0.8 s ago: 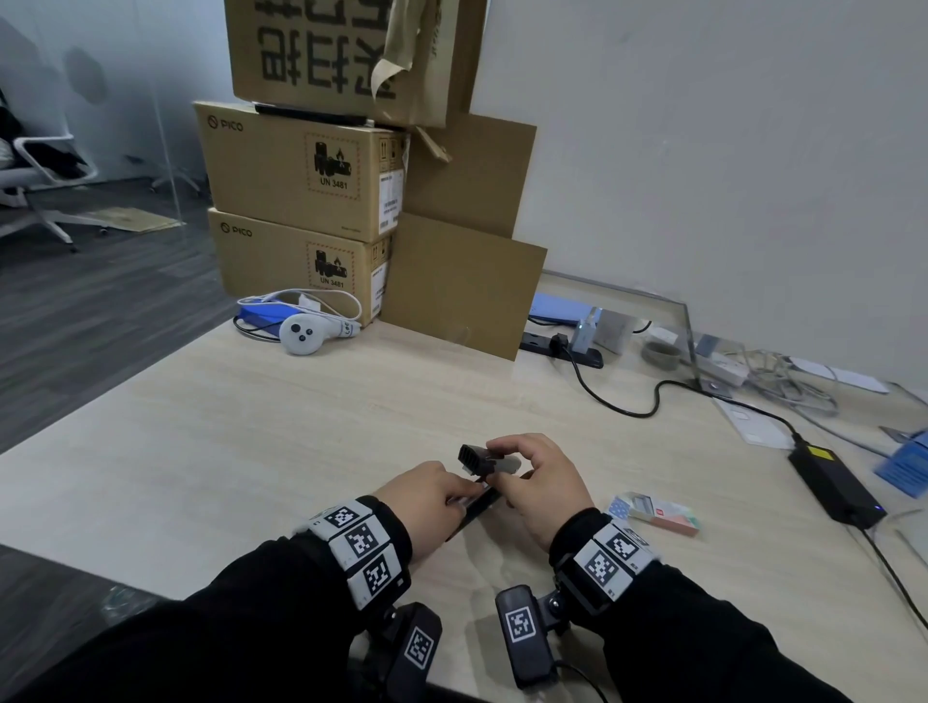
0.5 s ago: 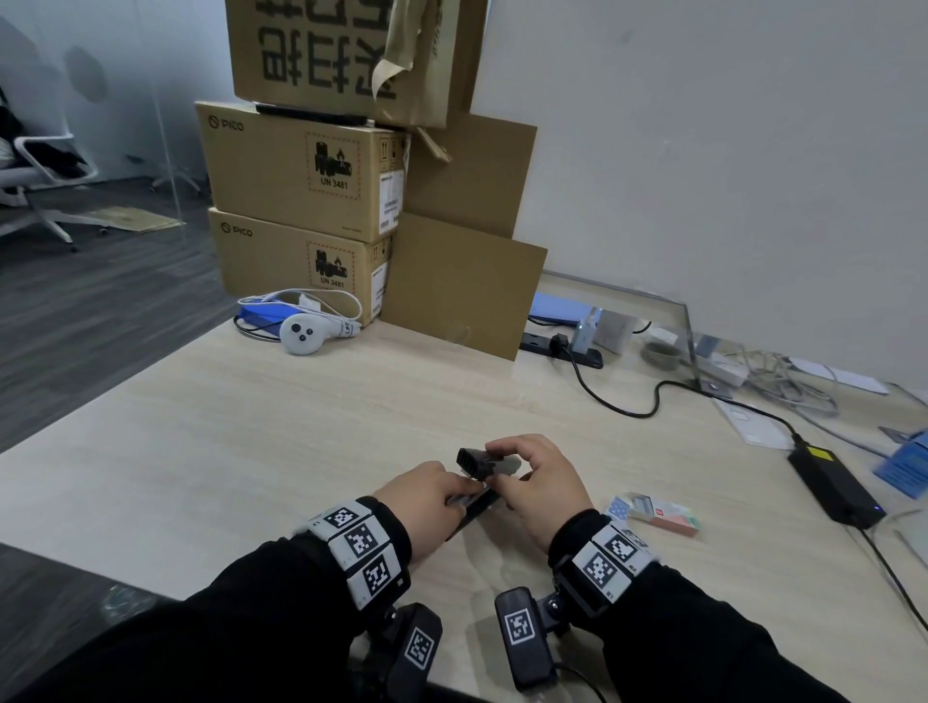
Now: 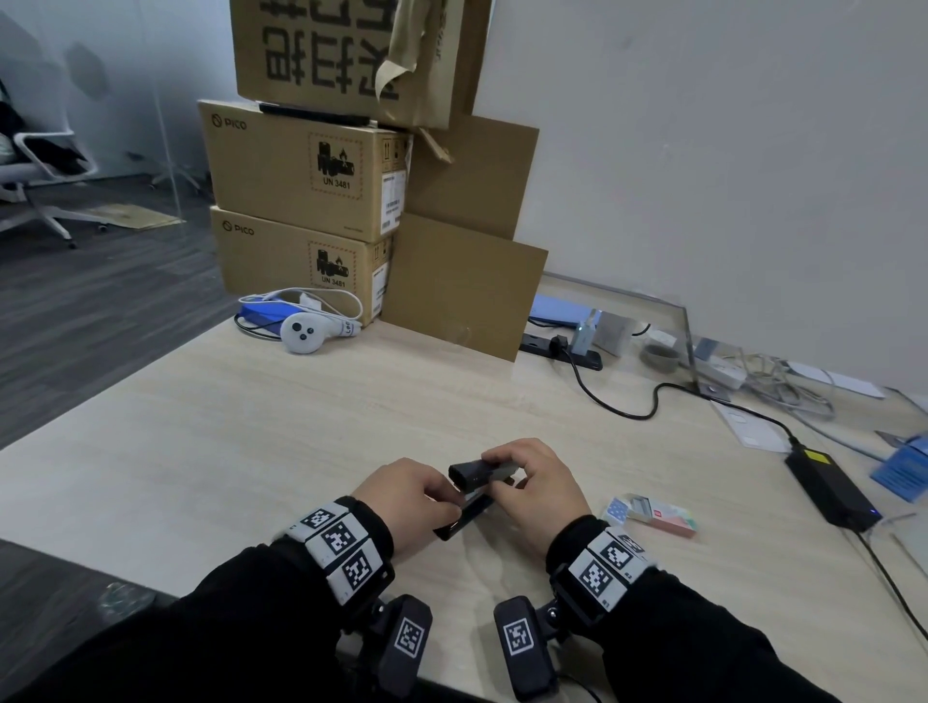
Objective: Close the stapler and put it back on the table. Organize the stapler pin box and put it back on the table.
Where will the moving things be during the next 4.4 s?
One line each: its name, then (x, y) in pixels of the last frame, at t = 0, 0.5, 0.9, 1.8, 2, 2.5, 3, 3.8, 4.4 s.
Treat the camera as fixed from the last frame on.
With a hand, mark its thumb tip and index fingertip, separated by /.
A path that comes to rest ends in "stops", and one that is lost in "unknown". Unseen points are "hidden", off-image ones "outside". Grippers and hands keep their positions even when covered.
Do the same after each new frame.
black stapler: (471, 494) (464, 501) (461, 507) (474, 466) (456, 453) (446, 451) (462, 431) stops
pink and white staple box: (664, 515) (664, 515) (664, 515) (640, 506) (601, 495) (534, 483) (543, 475) (506, 480) (500, 485)
small blue and white box: (616, 512) (616, 512) (616, 512) (613, 519) (583, 512) (502, 494) (507, 507) stops
left hand: (454, 510)/(466, 509) (430, 493)/(436, 491) (452, 487)/(456, 498) (467, 461)/(454, 477) (450, 448)/(438, 461) (434, 444)/(434, 446) (468, 469)/(477, 455) (470, 484)/(479, 464) (464, 483)/(473, 468)
right hand: (497, 486)/(478, 463) (490, 490)/(480, 479) (489, 491)/(473, 485) (628, 524)/(617, 492) (589, 505)/(582, 485) (542, 499)/(531, 458) (547, 493)/(545, 479) (509, 501)/(493, 479) (502, 505)/(485, 476)

